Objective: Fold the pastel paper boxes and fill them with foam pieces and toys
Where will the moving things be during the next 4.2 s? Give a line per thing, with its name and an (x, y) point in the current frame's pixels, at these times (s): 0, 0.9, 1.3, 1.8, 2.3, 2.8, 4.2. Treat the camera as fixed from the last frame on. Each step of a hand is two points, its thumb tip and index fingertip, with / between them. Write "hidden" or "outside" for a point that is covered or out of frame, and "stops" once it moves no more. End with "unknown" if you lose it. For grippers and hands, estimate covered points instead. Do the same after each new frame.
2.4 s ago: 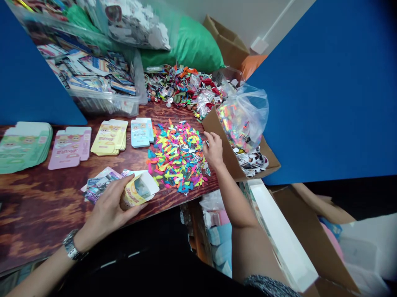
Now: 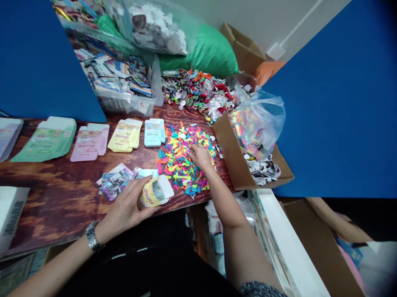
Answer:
yellow paper box: (154, 192) (152, 183) (157, 172) (152, 163) (151, 156) (141, 153) (120, 173)
left hand: (155, 203)/(152, 177) (155, 193)/(149, 170) (158, 181)/(153, 161) (156, 175)/(147, 154) (153, 168)/(146, 147) (148, 163)/(137, 144) (140, 179)/(122, 153)
right hand: (188, 151)/(189, 148) (186, 159)/(187, 162) (166, 168)/(165, 171) (180, 127)/(176, 125) (179, 105)/(182, 103) (176, 107)/(174, 105) (138, 168)/(130, 166)

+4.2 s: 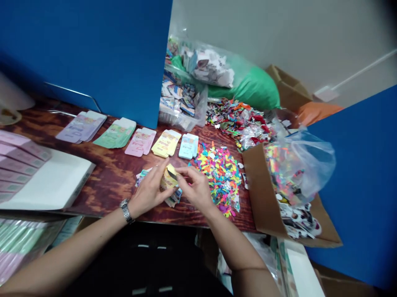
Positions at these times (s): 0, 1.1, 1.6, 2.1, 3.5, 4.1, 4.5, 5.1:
yellow paper box: (169, 177) (104, 184) (84, 192) stops
yellow paper box: hidden (162, 143) (163, 141) (159, 162) (160, 175) (153, 179) (147, 173) (157, 181)
printed picture cards: hidden (171, 191) (171, 191) (171, 191) hidden hidden (170, 189) (168, 179)
left hand: (173, 186)/(168, 160) (112, 191)/(96, 165) (136, 176)/(119, 148) (166, 173)/(149, 147) (161, 182)/(153, 154) (167, 194)/(145, 153) (156, 186)/(145, 157) (160, 189)/(160, 169)
right hand: (177, 177)/(172, 173) (161, 152)/(163, 135) (166, 137)/(163, 132) (163, 161)/(161, 156) (168, 178)/(163, 162) (174, 167)/(171, 156) (170, 201)/(176, 189) (182, 180)/(173, 175)

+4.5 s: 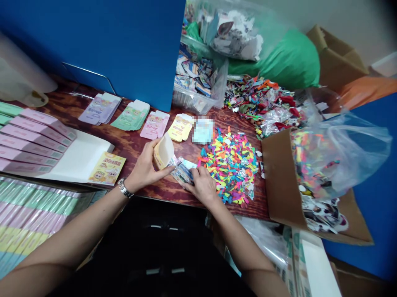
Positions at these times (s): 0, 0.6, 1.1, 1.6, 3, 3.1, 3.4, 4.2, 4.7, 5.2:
yellow paper box: (163, 153) (173, 162) (176, 163) (187, 163) (200, 162) (201, 162) (200, 159) (203, 164) (204, 166) (214, 149)
printed picture cards: (185, 172) (184, 160) (193, 162) (189, 163) hidden hidden hidden hidden hidden hidden
left hand: (172, 167)/(161, 138) (176, 170)/(176, 151) (177, 170)/(179, 154) (187, 173)/(187, 151) (199, 172)/(200, 150) (198, 171)/(202, 148) (194, 170)/(199, 145) (199, 172)/(204, 150) (198, 174)/(204, 151) (214, 161)/(215, 140)
right hand: (184, 183)/(190, 172) (198, 162)/(189, 157) (204, 161)/(194, 157) (224, 158)/(220, 153) (223, 139)/(218, 136) (237, 126)/(234, 124) (246, 115)/(245, 113) (253, 107)/(250, 109) (254, 105)/(251, 105) (258, 103)/(254, 101)

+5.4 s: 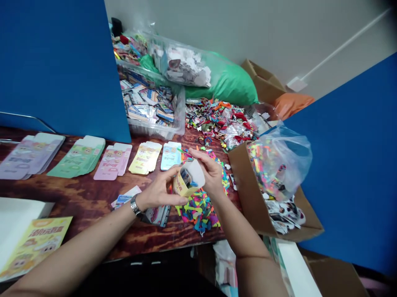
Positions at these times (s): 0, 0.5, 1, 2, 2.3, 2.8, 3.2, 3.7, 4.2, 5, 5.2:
yellow paper box: (187, 180) (180, 219) (191, 224) (176, 194) (171, 194) (171, 187) (165, 192) (166, 194) (164, 193) (151, 198) (144, 201)
left hand: (189, 202)/(193, 170) (176, 237)/(184, 201) (189, 245)/(196, 209) (176, 205)/(177, 181) (171, 204)/(170, 180) (174, 198)/(169, 177) (168, 202)/(164, 181) (170, 205)/(164, 183) (167, 204)/(162, 183) (157, 208)/(152, 183) (154, 208)/(147, 183)
right hand: (195, 162)/(191, 154) (233, 195)/(229, 188) outside (214, 141)/(211, 140) (206, 145)/(205, 141) (211, 144)/(209, 139) (203, 154)/(201, 153) (213, 148)/(211, 147) (209, 147)/(208, 147) (161, 194)/(151, 189) (159, 195)/(150, 192)

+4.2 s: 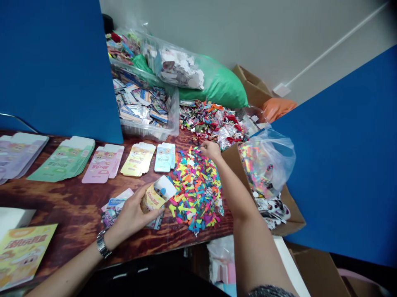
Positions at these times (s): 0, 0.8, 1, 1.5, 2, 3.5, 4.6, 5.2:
yellow paper box: (158, 195) (146, 198) (140, 201) (142, 204) (142, 211) (139, 209) (56, 242) (51, 255)
yellow paper box: hidden hidden hidden hidden hidden (128, 170) (134, 163) (121, 201)
left hand: (161, 205)/(156, 184) (151, 210)/(145, 185) (148, 210)/(140, 185) (147, 214)/(138, 185) (148, 220)/(139, 195) (146, 216)/(123, 188) (78, 243)/(59, 217) (146, 197)/(122, 172)
right hand: (202, 148)/(201, 148) (155, 195)/(145, 191) (153, 197)/(144, 195) (156, 204)/(140, 198) (155, 210)/(143, 201) (147, 216)/(135, 208) (136, 172)/(135, 148) (132, 185)/(123, 179)

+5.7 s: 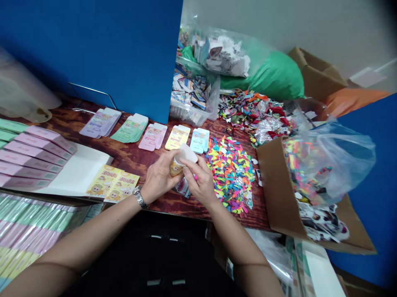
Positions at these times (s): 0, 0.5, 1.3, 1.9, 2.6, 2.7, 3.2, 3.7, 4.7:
yellow paper box: (180, 162) (177, 166) (173, 169) (170, 162) (186, 173) (188, 173) (196, 176) (202, 176) (199, 165)
dark picture card: (183, 187) (183, 187) (183, 187) (191, 186) (193, 173) (194, 173) (202, 176) (208, 176) (203, 163)
left hand: (181, 171)/(179, 151) (181, 174)/(175, 149) (186, 186)/(167, 140) (175, 174)/(166, 152) (185, 182)/(181, 163) (185, 182)/(182, 162) (191, 186)/(190, 165) (197, 186)/(196, 167) (193, 177)/(193, 157)
right hand: (185, 169)/(180, 158) (185, 165)/(181, 161) (193, 159)/(189, 153) (202, 185)/(200, 184) (226, 173)/(221, 165) (236, 177)/(238, 172) (230, 179)/(229, 175) (221, 173)/(218, 171) (229, 132)/(232, 128)

